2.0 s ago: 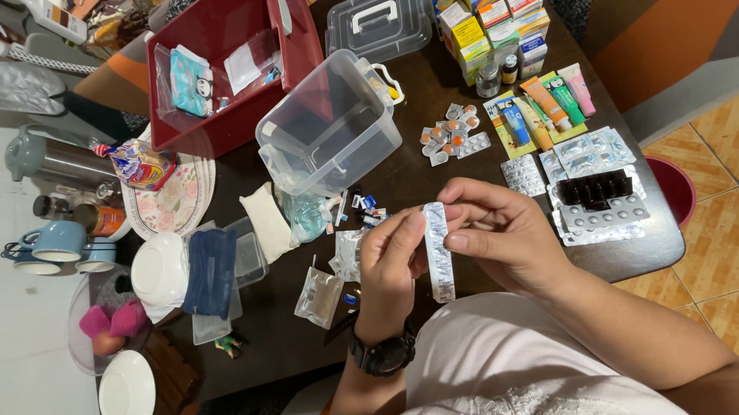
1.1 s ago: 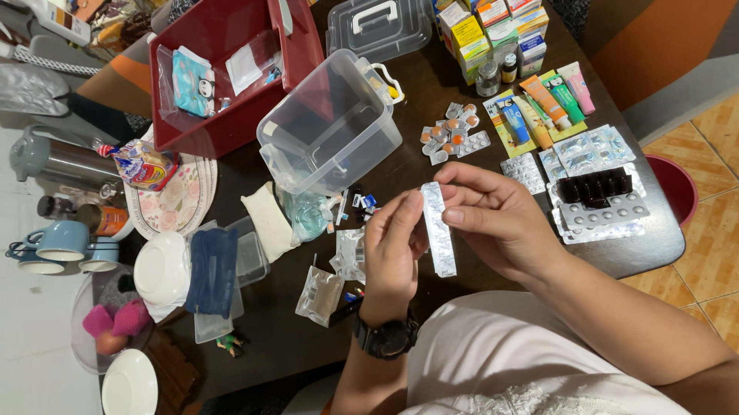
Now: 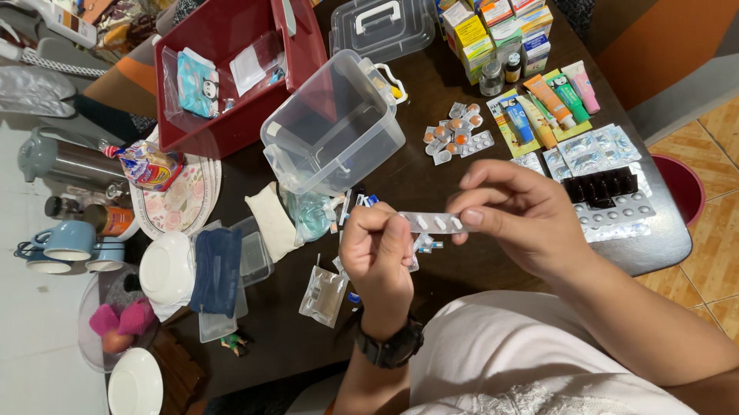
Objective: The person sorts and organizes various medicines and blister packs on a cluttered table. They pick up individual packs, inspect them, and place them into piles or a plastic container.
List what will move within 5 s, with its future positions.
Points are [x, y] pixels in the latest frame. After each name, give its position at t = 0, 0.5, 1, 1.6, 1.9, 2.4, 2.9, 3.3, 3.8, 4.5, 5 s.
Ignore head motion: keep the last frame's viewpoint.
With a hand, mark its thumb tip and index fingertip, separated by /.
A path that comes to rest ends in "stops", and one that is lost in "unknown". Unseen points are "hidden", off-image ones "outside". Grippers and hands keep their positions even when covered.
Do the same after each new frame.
long silver blister strip: [432, 222] [420, 210] [432, 210] [438, 212] [439, 212] [441, 211] [430, 229] [446, 240] [441, 229] [439, 224] [443, 228]
left hand: [397, 219]/[396, 233] [379, 208]/[399, 194] [381, 221]/[403, 198] [434, 236]/[410, 207] [435, 235]/[412, 209] [438, 235]/[416, 211] [406, 222]/[426, 199] [427, 226]/[454, 205] [420, 216]/[444, 205] [416, 209]/[442, 199] [418, 216]/[443, 205]
right hand: [477, 216]/[469, 183] [462, 234]/[458, 216] [469, 229]/[495, 168] [470, 223]/[497, 164] [470, 222]/[495, 162] [470, 221]/[494, 158] [465, 274]/[456, 232] [469, 225]/[454, 191] [459, 213]/[448, 185] [455, 206]/[443, 178] [460, 221]/[444, 185]

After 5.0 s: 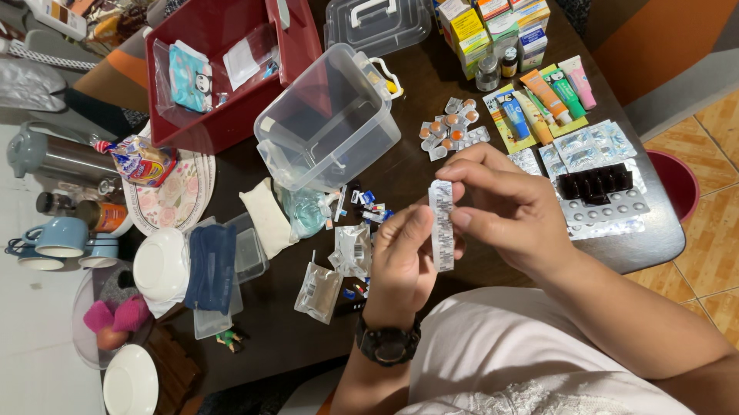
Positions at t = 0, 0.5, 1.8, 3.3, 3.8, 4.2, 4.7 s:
long silver blister strip: [442, 226] [446, 231] [423, 184] [450, 167] [461, 166] stops
left hand: [416, 213]/[442, 202] [420, 217]/[450, 203] [407, 172]/[433, 164] [370, 245]/[370, 239] [378, 249]/[375, 243] [375, 255]/[369, 245] [358, 197]/[360, 186]
right hand: [460, 219]/[443, 182] [462, 230]/[447, 188] [435, 183]/[426, 151] [464, 159]/[461, 152] [457, 214]/[454, 207] [460, 213]/[457, 206] [465, 212]/[462, 204]

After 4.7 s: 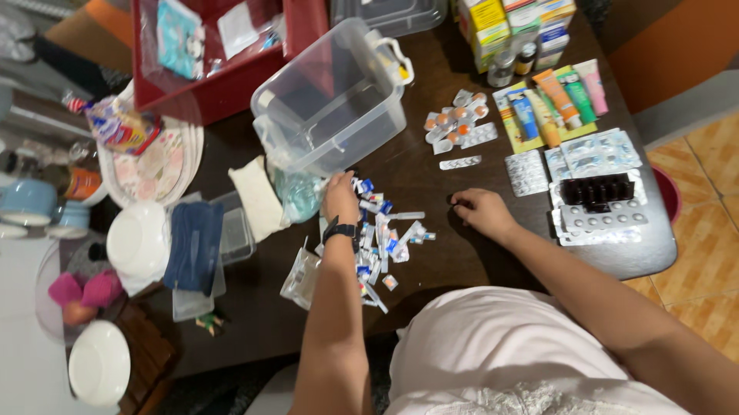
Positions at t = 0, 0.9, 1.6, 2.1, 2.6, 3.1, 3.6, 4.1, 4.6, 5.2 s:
clear plastic container: [329, 100] [329, 100] [329, 100] [329, 100] [329, 100] [329, 100] [308, 109] [297, 115] [321, 113] [321, 113]
small silver blister piece: hidden hidden [381, 174] [407, 149] [418, 117] [411, 92] [405, 73] hidden hidden hidden
left hand: [348, 185]/[352, 174] [348, 207]/[339, 198] [376, 182]/[376, 175] [404, 158]/[411, 144] [422, 121]/[409, 110] [398, 131]/[387, 115] [329, 146]/[336, 132] [320, 153]/[323, 146] [324, 180]/[310, 151] [326, 217]/[319, 207]
right hand: [458, 209]/[455, 202] [457, 206]/[454, 199] [460, 206]/[457, 201] [455, 157]/[450, 150] [422, 113]/[418, 121] [410, 72]/[412, 67] [411, 78]/[403, 66] [405, 109]/[391, 92] [440, 109]/[432, 91] [442, 218]/[425, 211]

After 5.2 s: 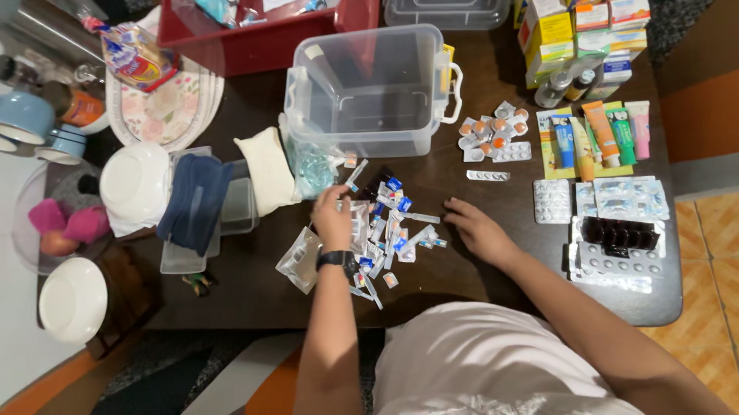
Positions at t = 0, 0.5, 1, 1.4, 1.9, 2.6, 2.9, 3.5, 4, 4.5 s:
blue-backed single orange pill blister: hidden hidden hidden hidden hidden [401, 193] [392, 194] [484, 221] [503, 228] [506, 239]
silver foil packet with barcode: [358, 225] [349, 225] [340, 225] [368, 237] stops
dark brown blister piece: [379, 182] [379, 186] [400, 190] [396, 196] [399, 197] [414, 200] [426, 203] stops
left hand: [347, 198]/[343, 187] [365, 197]/[366, 188] [398, 189]/[373, 167] [350, 191]/[346, 175] [375, 207]/[376, 195] [389, 193]/[390, 172] [380, 189]/[385, 172] [478, 234]/[477, 194] [495, 243]/[499, 201] [500, 254]/[503, 218]
right hand: [462, 230]/[447, 219] [462, 235]/[447, 221] [465, 239]/[448, 223] [463, 237]/[446, 220] [460, 240]/[444, 223] [452, 241]/[446, 218] [449, 231]/[444, 208] [498, 248]/[505, 222] [514, 247]/[523, 225] [514, 259]/[521, 235]

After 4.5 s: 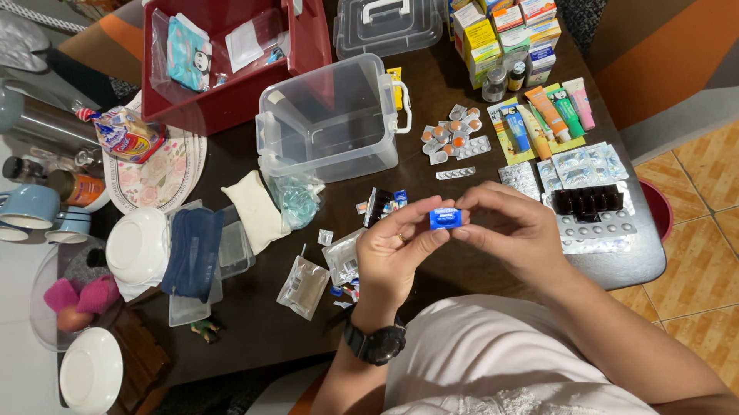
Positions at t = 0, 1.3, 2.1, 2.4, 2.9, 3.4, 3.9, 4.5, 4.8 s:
blue-backed single orange pill blister: [446, 218] [459, 185] [458, 182] [455, 185] [454, 190] [453, 192] [454, 197] [445, 207] [438, 223]
left hand: [442, 232]/[438, 200] [454, 195]/[455, 165] [448, 194]/[451, 166] [446, 196]/[445, 164] [447, 199]/[444, 163] [447, 202]/[443, 167] [435, 195]/[440, 200] [426, 204]/[443, 205] [402, 235]/[407, 234]
right hand: [459, 235]/[459, 212] [470, 205]/[471, 180] [469, 202]/[471, 176] [466, 206]/[469, 179] [464, 212]/[466, 181] [462, 213]/[463, 185] [473, 198]/[462, 198] [462, 206]/[455, 207] [451, 222]/[448, 219]

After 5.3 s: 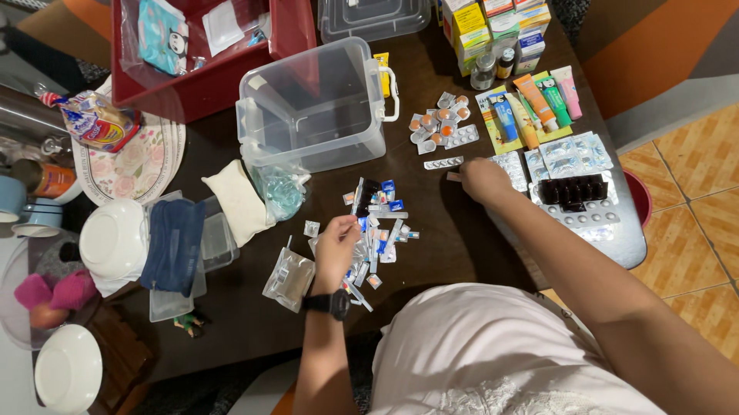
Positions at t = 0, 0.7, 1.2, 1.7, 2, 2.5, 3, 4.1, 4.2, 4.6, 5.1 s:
blue-backed single orange pill blister: [388, 186] [391, 181] [403, 184] [429, 184] [424, 183] [427, 199] [424, 199] [425, 193] [426, 190] [424, 184] [419, 185]
left hand: [358, 227]/[355, 220] [394, 188]/[389, 173] [385, 183]/[397, 161] [394, 187]/[419, 164] [400, 194]/[418, 160] [397, 199]/[421, 168] [391, 199]/[417, 172] [397, 189]/[415, 180] [402, 192]/[417, 182] [401, 187]/[424, 165] [393, 184]/[423, 167]
right hand: [456, 175]/[467, 178] [446, 196]/[443, 186] [426, 209]/[416, 154] [426, 206]/[424, 169] [422, 206]/[427, 170] [423, 214]/[420, 179] [422, 217]/[428, 180] [435, 198]/[428, 185] [435, 195]/[428, 187] [439, 177]/[422, 173] [436, 176]/[420, 177]

